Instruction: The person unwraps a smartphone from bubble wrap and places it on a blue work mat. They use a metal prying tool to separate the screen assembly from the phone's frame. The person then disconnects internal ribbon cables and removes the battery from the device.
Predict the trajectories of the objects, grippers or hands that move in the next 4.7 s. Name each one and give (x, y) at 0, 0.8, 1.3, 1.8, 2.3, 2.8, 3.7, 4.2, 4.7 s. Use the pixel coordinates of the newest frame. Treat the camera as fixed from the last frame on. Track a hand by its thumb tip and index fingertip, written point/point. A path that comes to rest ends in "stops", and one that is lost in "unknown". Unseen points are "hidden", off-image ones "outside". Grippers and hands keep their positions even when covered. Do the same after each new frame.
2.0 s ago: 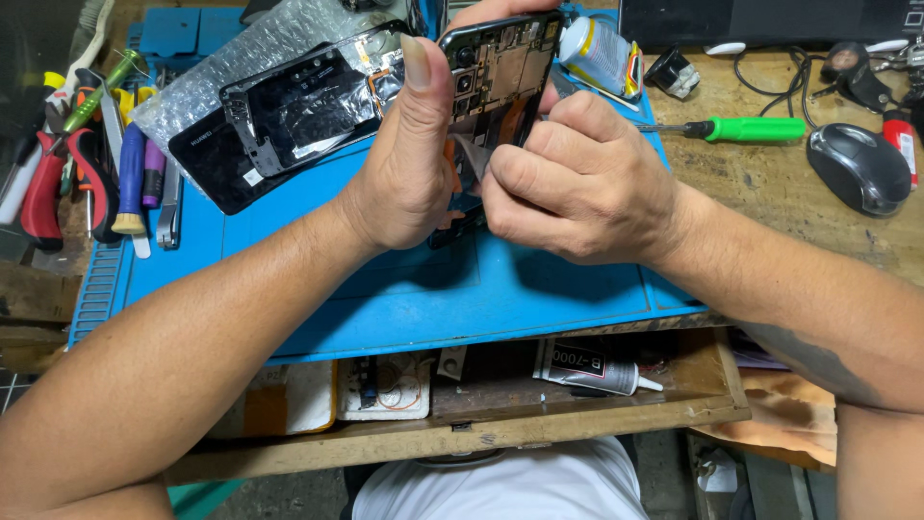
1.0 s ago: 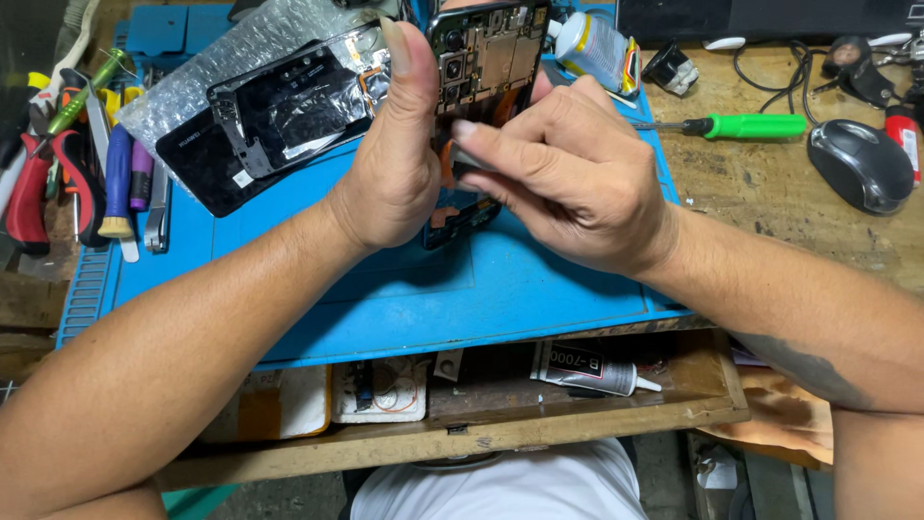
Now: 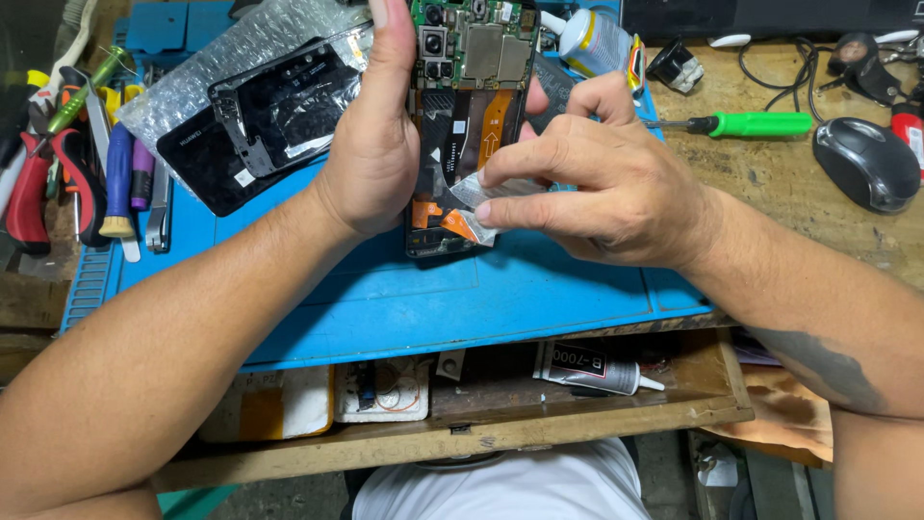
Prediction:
opened smartphone with exposed circuit board: (468, 124) (449, 127) (451, 137) (454, 129) (470, 129) (484, 124) (459, 130) (463, 127) (471, 129)
clear adhesive film with orange pull tabs: (471, 202) (502, 200) (512, 209) (520, 218) (495, 242) (480, 243) (496, 193) (471, 206) (455, 208)
left hand: outside/(520, 71) outside/(505, 92) outside/(503, 20) outside/(506, 71) (380, 37)/(522, 78) (406, 41)/(536, 52) outside/(515, 19) outside/(512, 7) (396, 5)/(520, 18)
right hand: (519, 199)/(485, 217) (541, 209)/(536, 200) (565, 208)/(564, 202) (570, 235)/(563, 226) (527, 241)/(514, 231) (517, 236)/(505, 228) (513, 219)/(478, 219) (499, 216)/(488, 194) (474, 205)/(486, 186)

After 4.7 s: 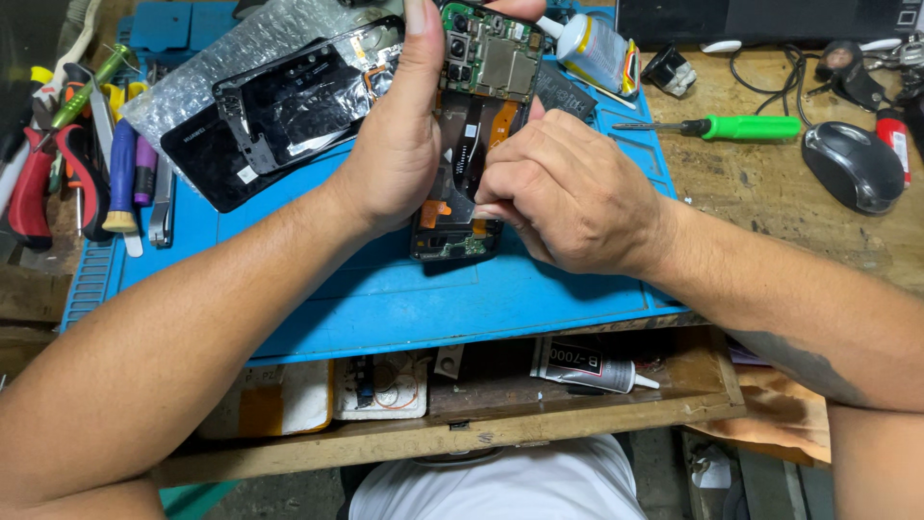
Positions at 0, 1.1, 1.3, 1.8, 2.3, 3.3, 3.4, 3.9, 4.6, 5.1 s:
opened smartphone with exposed circuit board: (475, 130) (485, 131) (470, 131) (475, 125) (476, 119) (471, 106) (471, 107) (481, 105) (487, 114) (483, 116)
clear adhesive film with orange pull tabs: (459, 208) (459, 191) (451, 195) (455, 188) (452, 190) (463, 175) (464, 172) (464, 171) (471, 180) (470, 176)
left hand: (404, 9)/(524, 22) (409, 19)/(533, 19) (398, 12)/(523, 54) outside/(526, 81) (391, 4)/(522, 78) (369, 32)/(508, 41) (371, 33)/(508, 36) (402, 25)/(516, 64) (418, 13)/(534, 63) (422, 16)/(540, 43)
right hand: (477, 205)/(490, 186) (519, 169)/(503, 158) (480, 213)/(472, 178) (482, 214)/(474, 189) (450, 255)/(461, 187) (448, 245)/(474, 208) (450, 241)/(472, 212) (460, 219)/(474, 205) (480, 187)/(495, 183) (491, 172)/(505, 164)

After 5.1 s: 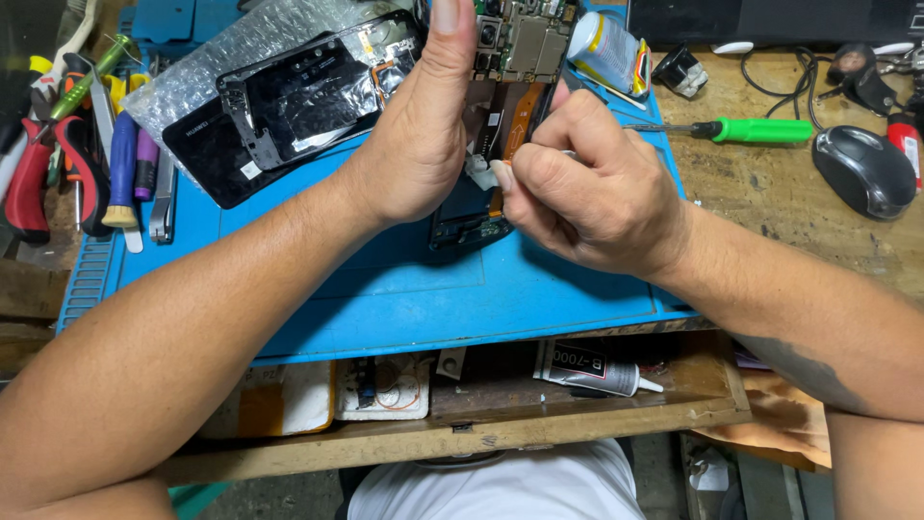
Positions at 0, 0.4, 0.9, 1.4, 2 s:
clear adhesive film with orange pull tabs: (484, 173) (613, 92) (485, 141) (479, 141) (509, 114)
left hand: (444, 8)/(559, 39) outside/(538, 57) (417, 3)/(541, 57) (430, 1)/(540, 37) (431, 17)/(545, 41)
right hand: (505, 170)/(520, 162) (615, 104)/(640, 103) (542, 162)/(502, 146) (480, 175)/(487, 146) (517, 122)/(541, 107)

